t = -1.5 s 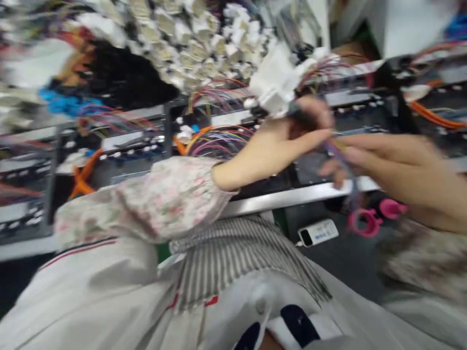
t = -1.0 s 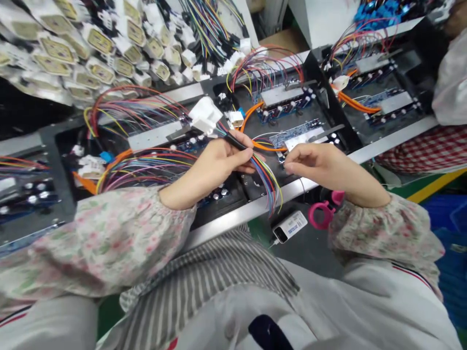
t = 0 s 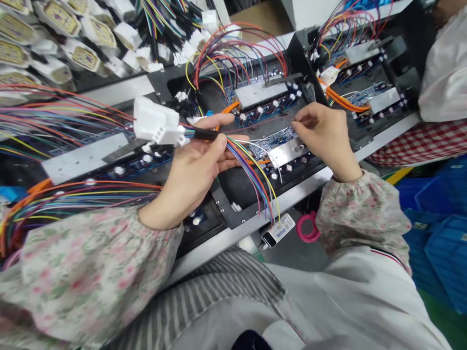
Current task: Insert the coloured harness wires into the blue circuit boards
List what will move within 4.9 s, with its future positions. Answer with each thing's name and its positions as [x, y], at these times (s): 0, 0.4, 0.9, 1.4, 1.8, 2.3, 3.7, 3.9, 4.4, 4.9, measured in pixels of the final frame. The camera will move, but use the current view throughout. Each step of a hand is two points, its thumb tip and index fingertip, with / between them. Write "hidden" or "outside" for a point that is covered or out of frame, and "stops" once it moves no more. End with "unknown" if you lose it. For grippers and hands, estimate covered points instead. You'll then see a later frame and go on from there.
left hand: [231, 131]/[230, 120] [225, 132]/[230, 120] [229, 121]/[227, 117] [234, 127]/[236, 117] [231, 130]/[236, 119] [230, 128]/[232, 118] [229, 121]/[229, 112] [231, 122]/[230, 113] [227, 125]/[231, 116] [222, 126]/[229, 115]
right hand: [293, 124]/[293, 126] [292, 128]/[295, 130] [286, 126]/[292, 135] [286, 125]/[288, 129] [283, 127]/[283, 129] [285, 154]/[281, 147] [297, 120]/[301, 122] [299, 119]/[301, 121] [294, 120]/[301, 129] [268, 147]/[269, 153]

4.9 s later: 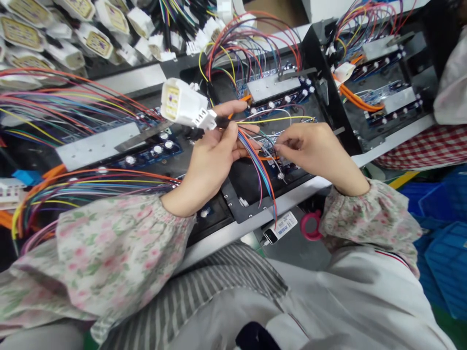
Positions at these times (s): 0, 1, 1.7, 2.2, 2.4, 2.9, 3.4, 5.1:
black tray with blue circuit boards: [265, 121] [265, 121] [265, 121] [265, 121] [265, 121] [265, 121] [265, 121] [221, 148]
black tray with blue circuit boards: [385, 75] [385, 75] [385, 75] [385, 75] [385, 75] [385, 75] [385, 75] [305, 122]
right hand: [279, 143]/[279, 149] [280, 134]/[280, 139] [280, 135]/[280, 141] [282, 134]/[284, 138] [281, 132]/[283, 137] [280, 132]/[283, 136] [279, 137]/[283, 140] [263, 150]/[271, 167]

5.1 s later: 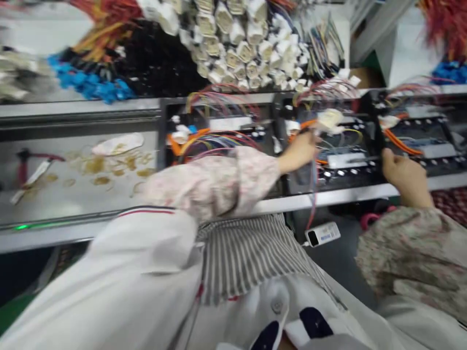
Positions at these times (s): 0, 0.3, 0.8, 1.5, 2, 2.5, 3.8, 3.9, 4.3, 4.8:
coloured wire harness with white connector: hidden [257, 129] [255, 140] [259, 146] [269, 146] [262, 146] stops
black tray with blue circuit boards: [330, 142] [295, 144] [308, 138] stops
right hand: [372, 145]/[366, 162] [349, 165]/[359, 172] [298, 168]/[285, 153] [321, 157]/[323, 159] [321, 165]/[323, 163] [360, 159]/[362, 160] [341, 156]/[343, 158] [342, 155]/[343, 158] [335, 160]/[342, 164] [320, 157]/[320, 160]

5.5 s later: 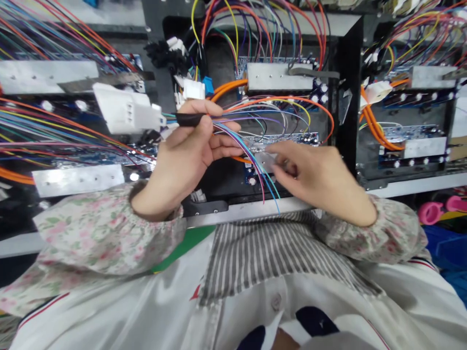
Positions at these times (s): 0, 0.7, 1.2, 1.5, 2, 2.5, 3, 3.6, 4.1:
coloured wire harness with white connector: [190, 120] [197, 122] [197, 121] [203, 124] [203, 125] [204, 124] [204, 125] [204, 122] [209, 123]
left hand: [225, 118]/[221, 115] [236, 121]/[232, 119] [233, 122]/[228, 119] [235, 120]/[230, 120] [230, 122]/[231, 119] [240, 125]/[236, 119] [240, 125]/[235, 120] [234, 121]/[232, 110] [235, 122]/[233, 114]
right hand: [282, 160]/[274, 152] [304, 136]/[306, 138] [284, 151]/[276, 140] [312, 133]/[311, 135] [305, 135]/[302, 145] [302, 129]/[305, 134] [303, 130]/[302, 134] [286, 131]/[287, 142] [286, 128]/[283, 136]

